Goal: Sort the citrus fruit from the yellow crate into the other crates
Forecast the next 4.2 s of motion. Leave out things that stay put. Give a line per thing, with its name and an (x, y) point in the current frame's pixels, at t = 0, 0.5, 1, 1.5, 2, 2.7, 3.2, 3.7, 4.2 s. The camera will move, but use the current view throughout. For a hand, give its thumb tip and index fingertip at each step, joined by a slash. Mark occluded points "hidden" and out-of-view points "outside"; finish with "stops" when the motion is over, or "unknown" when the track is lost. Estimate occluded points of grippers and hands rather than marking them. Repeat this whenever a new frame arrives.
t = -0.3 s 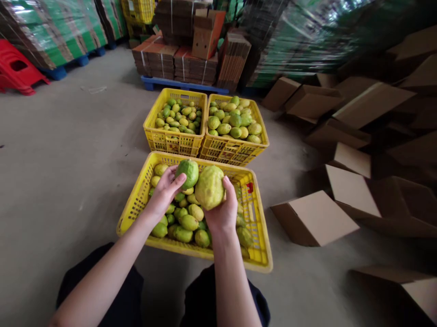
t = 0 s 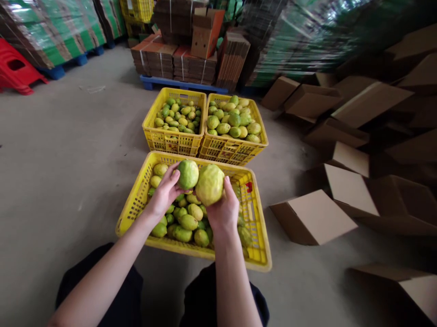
small green citrus fruit: (187, 174) (184, 174) (184, 174) (183, 180) (183, 181) (188, 174) (178, 173) (182, 177) (184, 180)
left hand: (181, 170)/(183, 165) (177, 166)/(186, 164) (186, 174)/(183, 169) (177, 170)/(186, 167) (182, 167)/(188, 185) (195, 187)/(182, 163) (170, 164)/(180, 166) unknown
right hand: (225, 174)/(211, 172) (204, 180)/(207, 173) (208, 179)/(211, 174) (220, 174)/(206, 177) (215, 174)/(200, 179) (201, 189)/(228, 169) (216, 179)/(208, 178) (219, 172)/(206, 175) (220, 175)/(204, 179)

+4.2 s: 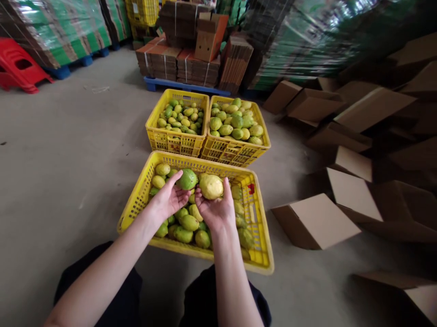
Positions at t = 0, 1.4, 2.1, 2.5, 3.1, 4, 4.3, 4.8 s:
small green citrus fruit: (187, 179) (178, 175) (185, 126) hidden hidden hidden hidden hidden
large bumpy yellow-green citrus fruit: (211, 186) (201, 185) (232, 188) (228, 192) hidden hidden hidden hidden
left hand: (183, 171)/(189, 181) (182, 173)/(183, 176) (178, 128)/(178, 142) (156, 167)/(147, 160) (157, 168)/(153, 168) (155, 168)/(151, 166) (154, 167)/(152, 157) (171, 193)/(173, 185)
right hand: (223, 175)/(207, 179) (210, 175)/(202, 175) (247, 177)/(230, 178) (241, 181)/(224, 182) unknown

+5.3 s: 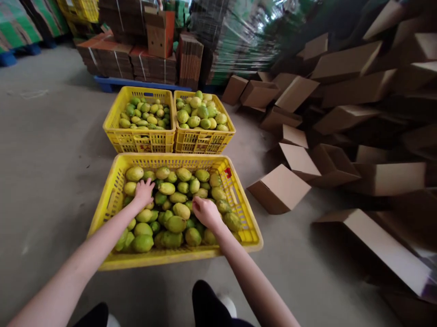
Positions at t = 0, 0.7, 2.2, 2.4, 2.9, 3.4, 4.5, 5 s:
pale yellow citrus fruit: (135, 174) (135, 174) (135, 174) (143, 183) (132, 154) (131, 183) (142, 173) (147, 166)
bumpy green citrus fruit: hidden hidden (186, 210) (184, 206) (208, 160) (166, 183) (174, 172) (178, 165)
left hand: (150, 197)/(153, 185) (153, 192)/(154, 184) (142, 178)/(137, 170) (151, 181)/(147, 176) (120, 126)/(145, 135) (125, 163)/(143, 167) (129, 159)/(145, 162) (144, 157)/(144, 161)
right hand: (194, 204)/(192, 206) (194, 203)/(192, 206) (185, 219)/(183, 206) (181, 213)/(184, 199) (222, 134)/(195, 144) (174, 163)/(157, 174) (177, 154)/(167, 164) unknown

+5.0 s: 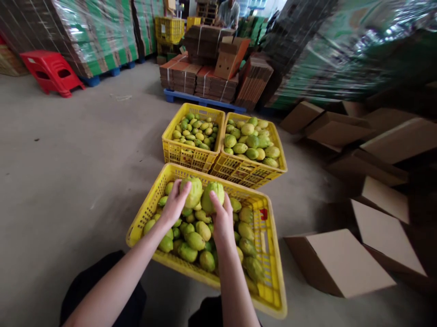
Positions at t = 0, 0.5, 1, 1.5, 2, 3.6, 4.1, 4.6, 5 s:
pale yellow citrus fruit: (192, 192) (198, 191) (185, 197) (175, 198) (181, 193) (181, 204) (186, 192) (184, 189) (185, 207)
bumpy green citrus fruit: (217, 198) (223, 194) (209, 195) (197, 196) (201, 199) (207, 211) (204, 198) (213, 198) (220, 211)
left hand: (191, 182)/(189, 183) (206, 203)/(196, 179) (180, 177)/(184, 178) (174, 181)/(174, 185) (186, 182)/(186, 182) (181, 179)/(185, 189) (187, 183)/(186, 181) (176, 177)/(186, 176) (183, 183)/(190, 190)

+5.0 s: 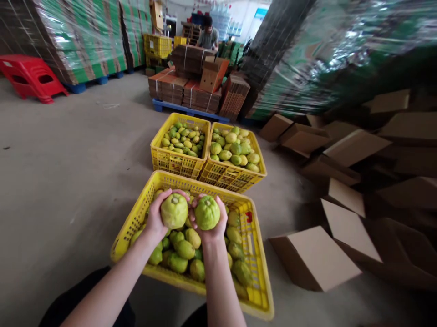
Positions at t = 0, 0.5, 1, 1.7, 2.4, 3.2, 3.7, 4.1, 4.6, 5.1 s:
pale yellow citrus fruit: (174, 211) (174, 219) (170, 204) (165, 199) (165, 199) (233, 134) hidden hidden hidden hidden
bumpy green citrus fruit: (207, 213) (208, 219) (198, 203) (184, 190) hidden hidden hidden hidden hidden hidden
elongated yellow-green citrus fruit: hidden hidden hidden hidden hidden hidden hidden hidden (187, 208) (212, 208)
left hand: (172, 188)/(179, 194) (175, 199)/(182, 206) (166, 190)/(176, 187) (158, 188)/(171, 184) (158, 188)/(167, 185) (238, 142)/(231, 134) (225, 163)/(227, 152) (171, 200)/(171, 201) (169, 220)/(168, 215) (166, 217)/(168, 212)
right hand: (215, 191)/(201, 196) (215, 199)/(200, 206) (205, 192)/(197, 190) (193, 176)/(186, 176) (210, 171)/(205, 170) (282, 212)/(279, 213) (284, 211)/(283, 211) (237, 195)/(243, 194) (179, 212)/(184, 204) (209, 202)/(208, 202)

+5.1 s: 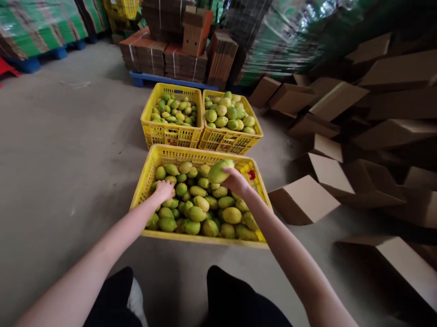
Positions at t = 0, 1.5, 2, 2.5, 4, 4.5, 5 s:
elongated yellow-green citrus fruit: (221, 171) (227, 191) (223, 187) (206, 181) (214, 179) (212, 176) (209, 179)
right hand: (218, 165)/(215, 167) (233, 180)/(229, 180) (219, 181)/(222, 178) (200, 187)/(205, 174) (210, 184)/(217, 174) (207, 185)/(215, 173) (215, 178)/(210, 180)

